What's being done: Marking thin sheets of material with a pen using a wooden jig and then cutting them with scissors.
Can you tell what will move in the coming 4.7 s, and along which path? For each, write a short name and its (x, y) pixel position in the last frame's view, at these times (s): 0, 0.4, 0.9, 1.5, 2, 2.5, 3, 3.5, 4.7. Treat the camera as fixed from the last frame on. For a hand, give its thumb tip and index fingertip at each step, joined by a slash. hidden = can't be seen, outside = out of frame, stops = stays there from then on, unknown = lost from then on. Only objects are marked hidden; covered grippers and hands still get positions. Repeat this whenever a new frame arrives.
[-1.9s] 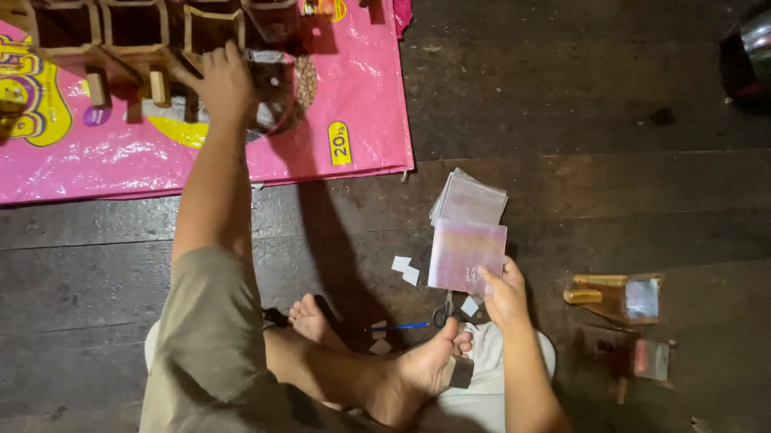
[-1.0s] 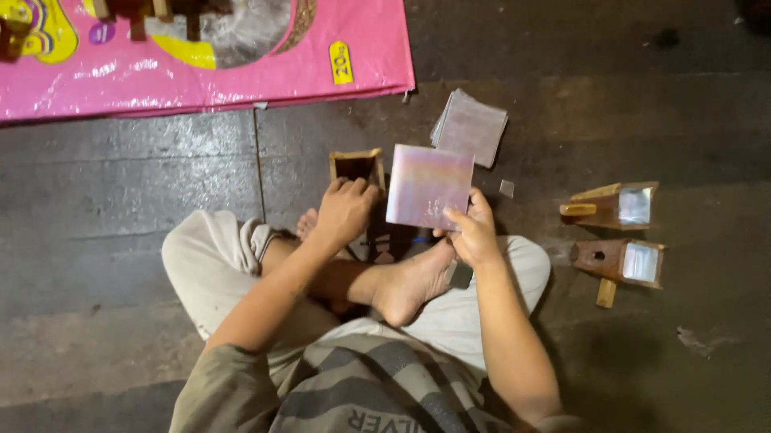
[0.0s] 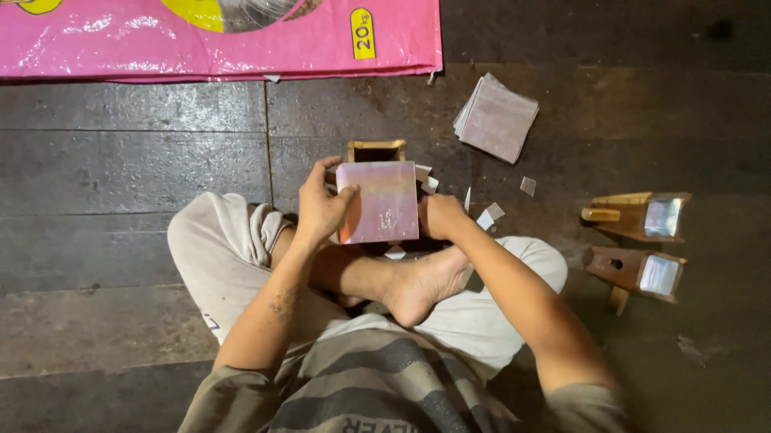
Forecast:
iridescent square sheet: (378, 202) (380, 198) (386, 217) (391, 210) (394, 221) (389, 211) (394, 220) (388, 212) (389, 212)
blue pen: (430, 182) (432, 159) (441, 173) (452, 177) (450, 163) (458, 167) (465, 162) (442, 162) (443, 162)
left hand: (355, 188)/(340, 160) (360, 173)/(346, 150) (358, 183)/(356, 172) (360, 186)/(357, 174) (361, 189)/(357, 180) (361, 181)/(357, 170) (363, 187)/(358, 176) (362, 178)/(358, 164) (359, 179)/(356, 169)
right hand: (427, 222)/(427, 218) (410, 178)/(417, 160) (415, 195)/(426, 177) (423, 187)/(432, 177) (424, 186)/(434, 183) (421, 186)/(431, 184) (429, 189)/(437, 178) (417, 186)/(421, 176) (416, 184)/(422, 175)

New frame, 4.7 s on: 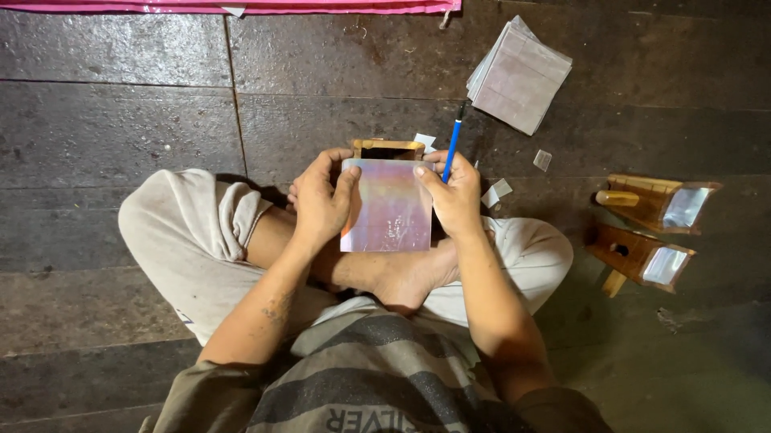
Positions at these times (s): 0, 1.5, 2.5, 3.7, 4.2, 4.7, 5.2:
blue pen: (454, 144) (471, 149) (439, 194) (439, 185) (466, 194) (468, 192) (475, 193)
right hand: (420, 169)/(427, 157) (426, 167)/(454, 141) (400, 172)/(410, 179) (404, 164)/(411, 169) (420, 169)/(426, 154) (431, 160)/(433, 150) (424, 168)/(428, 157)

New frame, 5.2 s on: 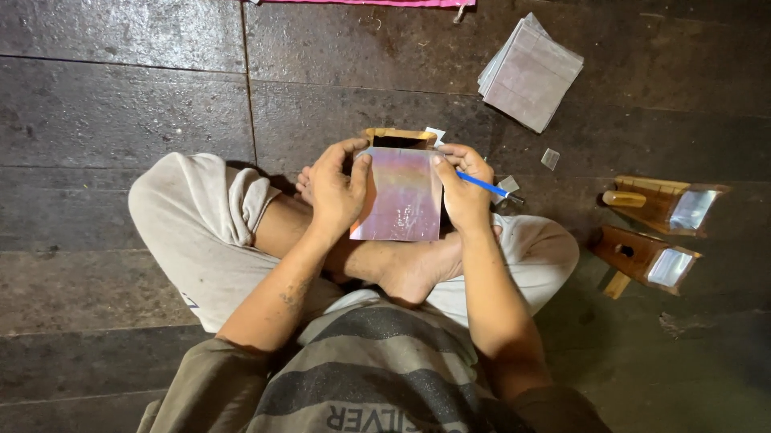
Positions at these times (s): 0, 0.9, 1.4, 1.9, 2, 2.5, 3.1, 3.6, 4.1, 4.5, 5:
blue pen: (485, 185) (486, 185) (495, 184) (430, 175) (430, 173) (431, 171) (480, 187) (483, 185) (483, 183) (485, 179) (513, 220)
left hand: (366, 154)/(365, 143) (365, 156)/(367, 144) (366, 156)/(366, 147) (365, 157)/(363, 143) (363, 158)/(357, 137) (365, 157)/(363, 142) (364, 155)/(365, 143) (365, 155)/(367, 147) (365, 156)/(367, 147) (366, 155)/(366, 147) (359, 157)/(351, 138)
right hand: (435, 158)/(439, 147) (435, 156)/(438, 146) (464, 148)/(473, 140) (380, 155)/(394, 161) (380, 154)/(395, 159) (380, 155)/(394, 160) (433, 160)/(447, 166) (439, 161)/(450, 166) (438, 160)/(449, 164) (437, 158)/(448, 163) (488, 178)/(483, 170)

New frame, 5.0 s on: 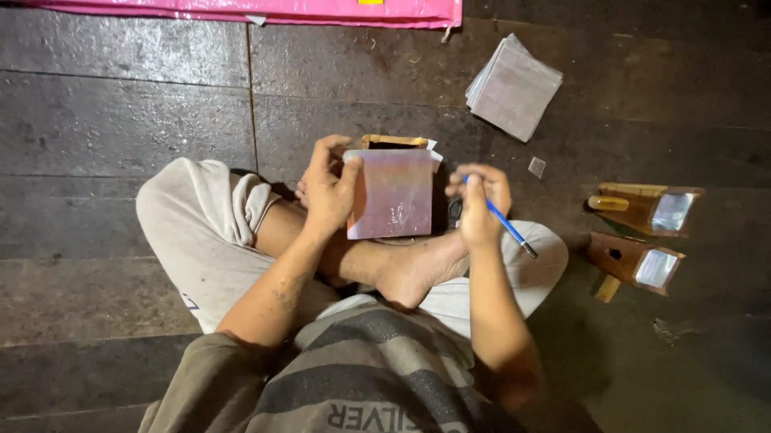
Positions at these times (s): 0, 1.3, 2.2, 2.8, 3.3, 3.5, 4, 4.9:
iridescent square sheet: (390, 194) (404, 211) (387, 205) (386, 205) stops
blue pen: (500, 216) (499, 184) (475, 188) (473, 189) (472, 188) (472, 188) (468, 186) (413, 181)
left hand: (354, 159)/(347, 140) (344, 160)/(353, 159) (357, 176)/(352, 154) stops
right hand: (475, 178)/(471, 171) (432, 178)/(434, 175) (414, 174)/(419, 164) (416, 171)/(419, 162) (415, 170)/(418, 162) (414, 170)/(418, 163) (416, 170)/(422, 160) (364, 166)/(376, 167)

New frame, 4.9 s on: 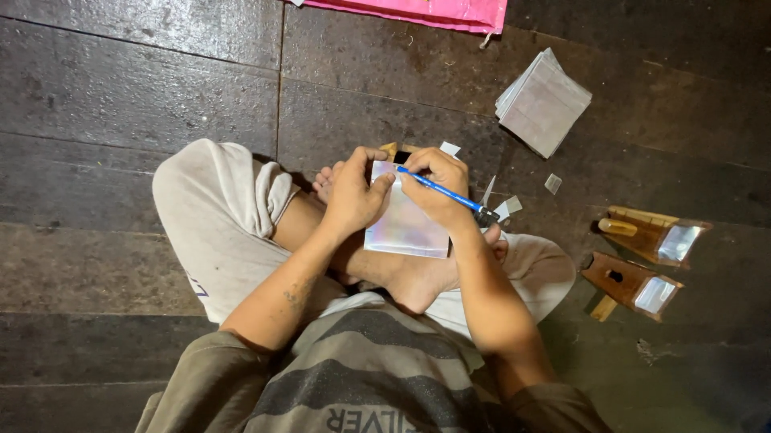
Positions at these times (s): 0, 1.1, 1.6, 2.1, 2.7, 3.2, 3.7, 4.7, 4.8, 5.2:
iridescent square sheet: (406, 213) (410, 211) (410, 212) (411, 212) (411, 210) (443, 208) (452, 220) (415, 211) (416, 212) (419, 219)
hollow wooden jig with peg: (404, 154) (404, 154) (404, 154) (404, 154) (404, 154) (404, 154) (408, 167) (431, 167) stops
blue pen: (447, 192) (483, 208) (489, 208) (490, 204) (505, 221) (538, 283) (569, 271) (513, 208) (511, 211) (506, 215)
left hand: (391, 178)/(384, 157) (389, 179)/(383, 157) (389, 179)/(382, 159) (389, 177)/(383, 159) (390, 177)/(383, 158) (401, 194)/(388, 178) (387, 166)/(375, 162) (397, 192)/(392, 158) (395, 193)/(392, 157) (395, 198)/(395, 165)
right hand: (398, 172)/(411, 174) (434, 178)/(443, 181) (450, 181)/(457, 185) (451, 181)/(458, 183) (479, 177)/(480, 177) (480, 233)/(497, 217) (513, 223)/(514, 220) (450, 187)/(457, 183) stops

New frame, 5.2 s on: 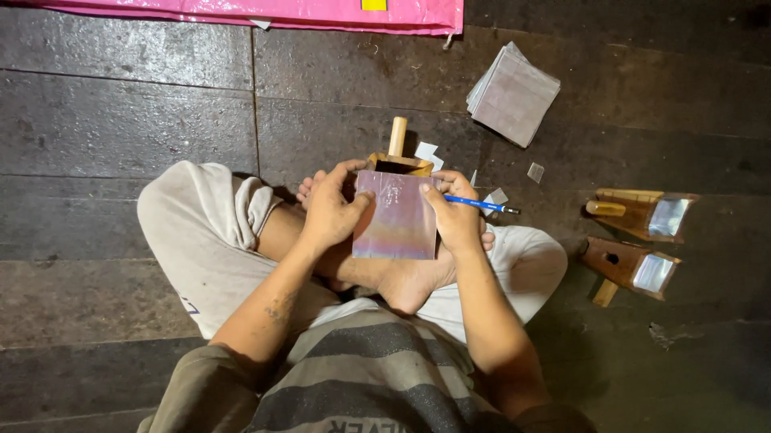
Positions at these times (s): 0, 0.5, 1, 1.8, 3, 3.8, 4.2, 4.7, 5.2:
blue pen: (482, 203) (485, 202) (481, 207) (462, 224) (475, 217) (475, 219) (477, 215) (470, 217) (466, 221)
left hand: (368, 196)/(365, 164) (366, 188)/(364, 163) (367, 184)/(364, 160) (364, 185)/(364, 166) (366, 182)/(364, 165) (365, 187)/(365, 167) (359, 184)/(357, 163) stops

